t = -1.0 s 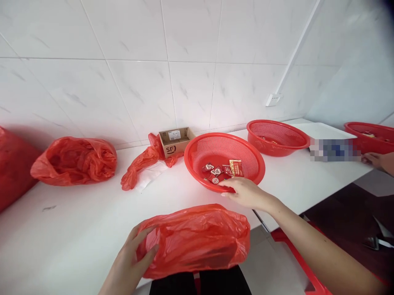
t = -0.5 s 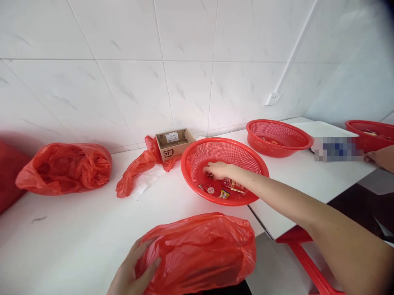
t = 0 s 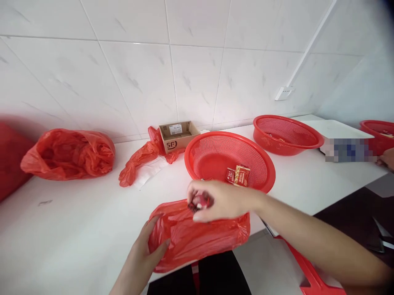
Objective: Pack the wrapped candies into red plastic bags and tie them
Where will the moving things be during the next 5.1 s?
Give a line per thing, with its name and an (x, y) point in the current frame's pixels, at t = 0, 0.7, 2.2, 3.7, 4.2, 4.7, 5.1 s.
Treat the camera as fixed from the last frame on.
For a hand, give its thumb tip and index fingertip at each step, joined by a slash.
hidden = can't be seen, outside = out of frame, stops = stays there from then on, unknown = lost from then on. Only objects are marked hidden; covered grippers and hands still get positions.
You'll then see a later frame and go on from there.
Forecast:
red plastic bag: (197, 236) (189, 241) (190, 237) hidden (190, 238) stops
handful of dark red and white candies: (201, 200) (196, 222) (197, 225) hidden (203, 228) stops
red candy with round white label: (216, 185) (216, 185) (212, 169) hidden (188, 230) stops
yellow and red wrapped candies: (228, 189) (228, 189) (228, 189) (234, 170) (227, 160) (194, 220) (179, 223)
red polka-dot candy packet: (231, 175) (231, 175) (231, 175) (231, 175) (231, 175) (231, 175) (244, 171)
left hand: (168, 233)/(162, 214) (167, 242)/(165, 219) (160, 240)/(159, 217) unknown
right hand: (195, 212)/(193, 199) (199, 218)/(193, 200) (205, 182)/(205, 177) (235, 181)/(228, 166) (224, 164)/(220, 156) (188, 222)/(182, 204) (244, 181)/(233, 159)

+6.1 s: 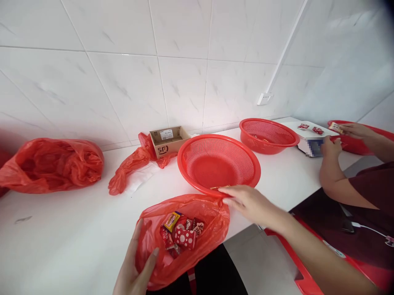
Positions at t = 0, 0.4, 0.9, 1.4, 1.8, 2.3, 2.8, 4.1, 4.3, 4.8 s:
red plastic bag: (183, 238) (185, 240) (183, 239) (177, 245) (176, 241) (164, 229) (131, 225) (156, 216) (155, 219) (155, 229)
red plastic basket: (219, 165) (229, 170) (230, 175) stops
yellow and red wrapped candies: (171, 222) (173, 221) (171, 224) (167, 232) hidden hidden hidden hidden hidden hidden
orange and gold candy packet: (217, 188) (222, 194) (219, 181) (176, 216) (175, 222) hidden hidden hidden hidden hidden
left hand: (155, 239)/(141, 220) (158, 237)/(144, 217) (151, 249)/(136, 225) (143, 249)/(131, 229) (135, 257)/(127, 239) (93, 187)/(93, 197) (79, 204)/(87, 180) (108, 199)/(118, 185) (110, 197)/(120, 181) (118, 195)/(120, 168)
right hand: (223, 196)/(215, 188) (223, 204)/(214, 197) (223, 189)/(220, 179) (183, 226)/(181, 208) (218, 217)/(212, 202) (231, 152)/(225, 162) (200, 206)/(187, 193) (214, 169)/(192, 156) (209, 181)/(193, 176) (213, 235)/(174, 230)

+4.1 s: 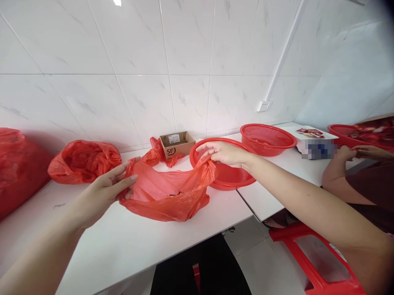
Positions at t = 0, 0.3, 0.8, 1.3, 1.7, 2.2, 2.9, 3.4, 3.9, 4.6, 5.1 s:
red plastic bag: (169, 194) (168, 197) (169, 203) (168, 196) (173, 200) (174, 205) (181, 206) (178, 181) (192, 211) (182, 196) (186, 215)
left hand: (138, 177)/(142, 170) (139, 176)/(143, 168) (145, 174)/(143, 159) (128, 168)/(123, 175) (148, 164)/(153, 149) (169, 155)/(173, 170) (163, 174)/(173, 168) (151, 187)/(156, 190) (186, 182)/(182, 191) (183, 185)/(182, 184) (177, 190)/(179, 183)
right hand: (214, 162)/(196, 152) (210, 171)/(197, 168) (213, 212)/(183, 205) (208, 147)/(199, 149) (192, 147)/(187, 146) (176, 161)/(170, 157) (173, 171)/(165, 170) (203, 159)/(205, 165) (171, 171)/(170, 173) (189, 184)/(188, 179) (182, 192)/(183, 184)

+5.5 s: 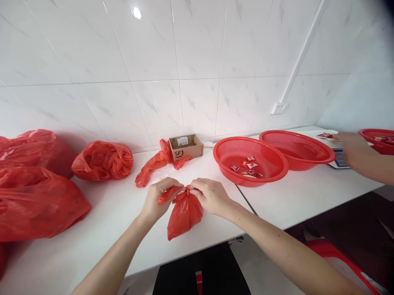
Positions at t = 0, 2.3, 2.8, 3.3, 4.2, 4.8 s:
red plastic bag: hidden hidden hidden hidden (156, 205) (180, 194)
red plastic bag: hidden hidden hidden hidden (140, 205) (115, 195)
left hand: (180, 189)/(181, 190) (122, 174)/(116, 170) (102, 156)/(97, 155) unknown
right hand: (193, 191)/(192, 195) (194, 231)/(191, 230) unknown

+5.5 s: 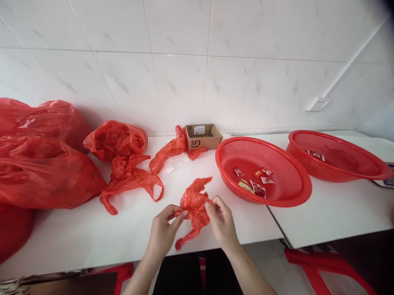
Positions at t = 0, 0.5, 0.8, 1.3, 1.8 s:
red plastic bag: (196, 206) (190, 218) (192, 233) (198, 220) (205, 227)
left hand: (187, 212)/(185, 216) (146, 203)/(148, 212) (180, 206)/(176, 211) (159, 226)/(155, 220) (173, 214)/(173, 210)
right hand: (205, 205)/(214, 216) (229, 206)/(232, 212) (211, 221)/(193, 208) (239, 224)/(232, 192) (248, 183)/(241, 174)

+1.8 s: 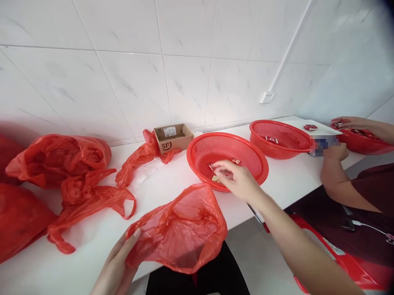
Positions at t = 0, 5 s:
assorted wrapped candies: (224, 172) (180, 220)
left hand: (143, 229)/(146, 224) (128, 230)/(124, 216)

